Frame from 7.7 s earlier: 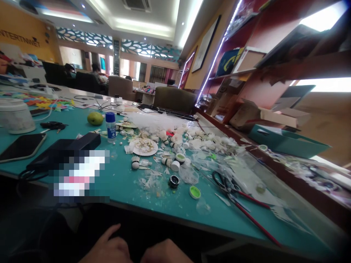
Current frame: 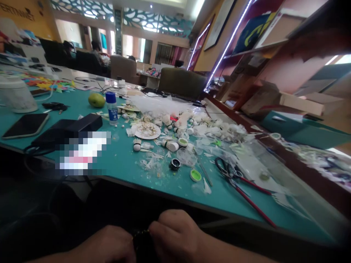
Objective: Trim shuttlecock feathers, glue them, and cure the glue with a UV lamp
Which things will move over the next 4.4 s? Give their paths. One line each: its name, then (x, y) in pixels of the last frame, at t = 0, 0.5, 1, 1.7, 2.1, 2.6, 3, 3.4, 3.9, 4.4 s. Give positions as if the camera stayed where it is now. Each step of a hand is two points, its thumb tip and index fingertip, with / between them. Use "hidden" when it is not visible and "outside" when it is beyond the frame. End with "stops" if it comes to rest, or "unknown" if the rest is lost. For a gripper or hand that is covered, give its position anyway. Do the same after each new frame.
thin twisted gold wire: (141, 233) (135, 231) (144, 219) (138, 236) outside (136, 255) (143, 259) (152, 213) (136, 247) (141, 248)
left hand: (136, 261)/outside (127, 217)/(126, 232) (135, 257)/outside (124, 213)/(133, 219) (137, 247)/outside (123, 249)/outside (133, 241)/outside outside (124, 199)/(121, 216) (129, 216)/(121, 198)
right hand: (154, 238)/(158, 245) (147, 245)/(149, 247) (154, 225)/(150, 228) (148, 242)/(157, 254) (153, 260)/outside (142, 253)/(153, 262) (153, 259)/(155, 260) (158, 216)/(159, 228) outside (145, 262)/(145, 259)

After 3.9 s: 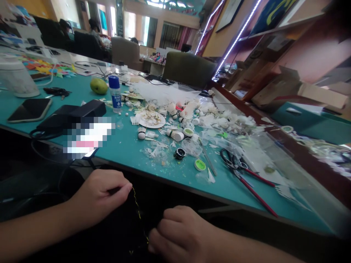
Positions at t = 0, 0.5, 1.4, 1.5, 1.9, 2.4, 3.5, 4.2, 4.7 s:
thin twisted gold wire: (143, 226) (148, 228) (154, 205) (153, 200) (146, 213) (142, 232) (145, 213) (148, 227) (151, 198)
left hand: (130, 184)/(127, 199) (135, 200)/(129, 182) (147, 237)/(149, 238) (141, 255)/(153, 229) (133, 228)/(152, 198) (143, 223)/(149, 243) (134, 228)/(133, 243) (140, 190)/(134, 204) (141, 243)/(135, 256)
right hand: (148, 242)/(159, 244) (152, 240)/(152, 238) (163, 208)/(157, 210) (163, 203)/(157, 207) (158, 219)/(158, 226) (161, 237)/(152, 228) (161, 213)/(154, 207) (155, 238)/(155, 237) (163, 200)/(158, 200)

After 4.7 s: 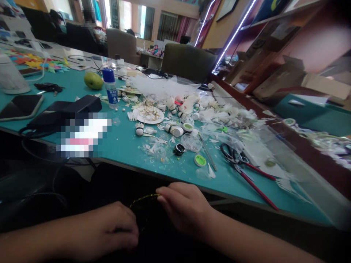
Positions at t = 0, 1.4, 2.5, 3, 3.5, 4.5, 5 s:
thin twisted gold wire: (150, 196) (145, 238) (149, 215) (149, 203) (138, 220) (145, 224) (143, 209)
left hand: (140, 241)/(134, 254) (135, 176)/(134, 197) (147, 231)/(148, 233) outside (128, 229)/(156, 214) (149, 225)/(135, 260) (138, 212)/(142, 220)
right hand: (162, 198)/(157, 197) (156, 235)/(153, 235) (163, 221)/(158, 229) (161, 209)/(160, 218) (155, 231)/(154, 233) (154, 224)/(147, 222) (157, 199)/(159, 205)

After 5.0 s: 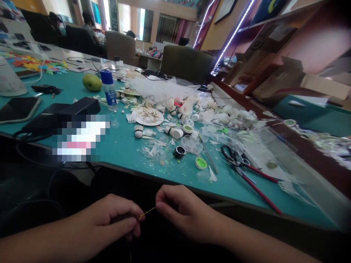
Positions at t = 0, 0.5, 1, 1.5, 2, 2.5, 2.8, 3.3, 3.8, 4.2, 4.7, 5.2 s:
thin twisted gold wire: (141, 216) (135, 206) (137, 208) (139, 211) (131, 218) (136, 210) (132, 225) (132, 216) (137, 220) (135, 219) (136, 220) (137, 218)
left hand: (137, 219)/(141, 228) (135, 206)/(139, 215) (129, 216)/(141, 222) (131, 216)/(142, 223) (128, 221)/(145, 204) (138, 201)/(138, 221) (138, 215)/(131, 240) (140, 208)/(125, 243) (143, 215)/(142, 240) (146, 215)/(141, 241) (141, 211)/(142, 237) (139, 223)/(137, 240)
right hand: (157, 205)/(159, 211) (164, 191)/(167, 201) (161, 194)/(165, 200) (161, 205)/(166, 201) (156, 209)/(155, 208) (160, 210)/(153, 210) (156, 227)/(152, 228) (153, 221)/(153, 221) (155, 210)/(157, 214) (150, 202)/(149, 208) (158, 205)/(152, 212) (152, 210)/(144, 208)

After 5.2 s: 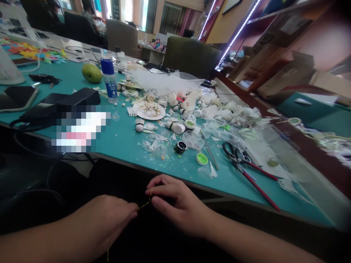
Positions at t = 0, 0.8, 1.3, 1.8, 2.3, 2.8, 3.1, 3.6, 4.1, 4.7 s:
thin twisted gold wire: (137, 210) (138, 215) (137, 215) (140, 213) (138, 214) (140, 220) (140, 222) (142, 216) stops
left hand: (139, 215)/(137, 231) (142, 217)/(127, 250) (142, 207)/(140, 234) (138, 218)/(129, 242) (136, 215)/(133, 238) (132, 222)/(129, 240) (136, 225)/(125, 249) (134, 223)/(137, 239) (131, 219)/(136, 231) (134, 227)/(136, 236)
right hand: (152, 202)/(144, 201) (151, 217)/(146, 212) (155, 208)/(154, 208) (151, 203)/(141, 207) (154, 212)/(147, 221) (147, 243)/(154, 230) (148, 224)/(150, 229) (143, 213)/(139, 213) (142, 216)/(143, 214) (141, 219)/(146, 217)

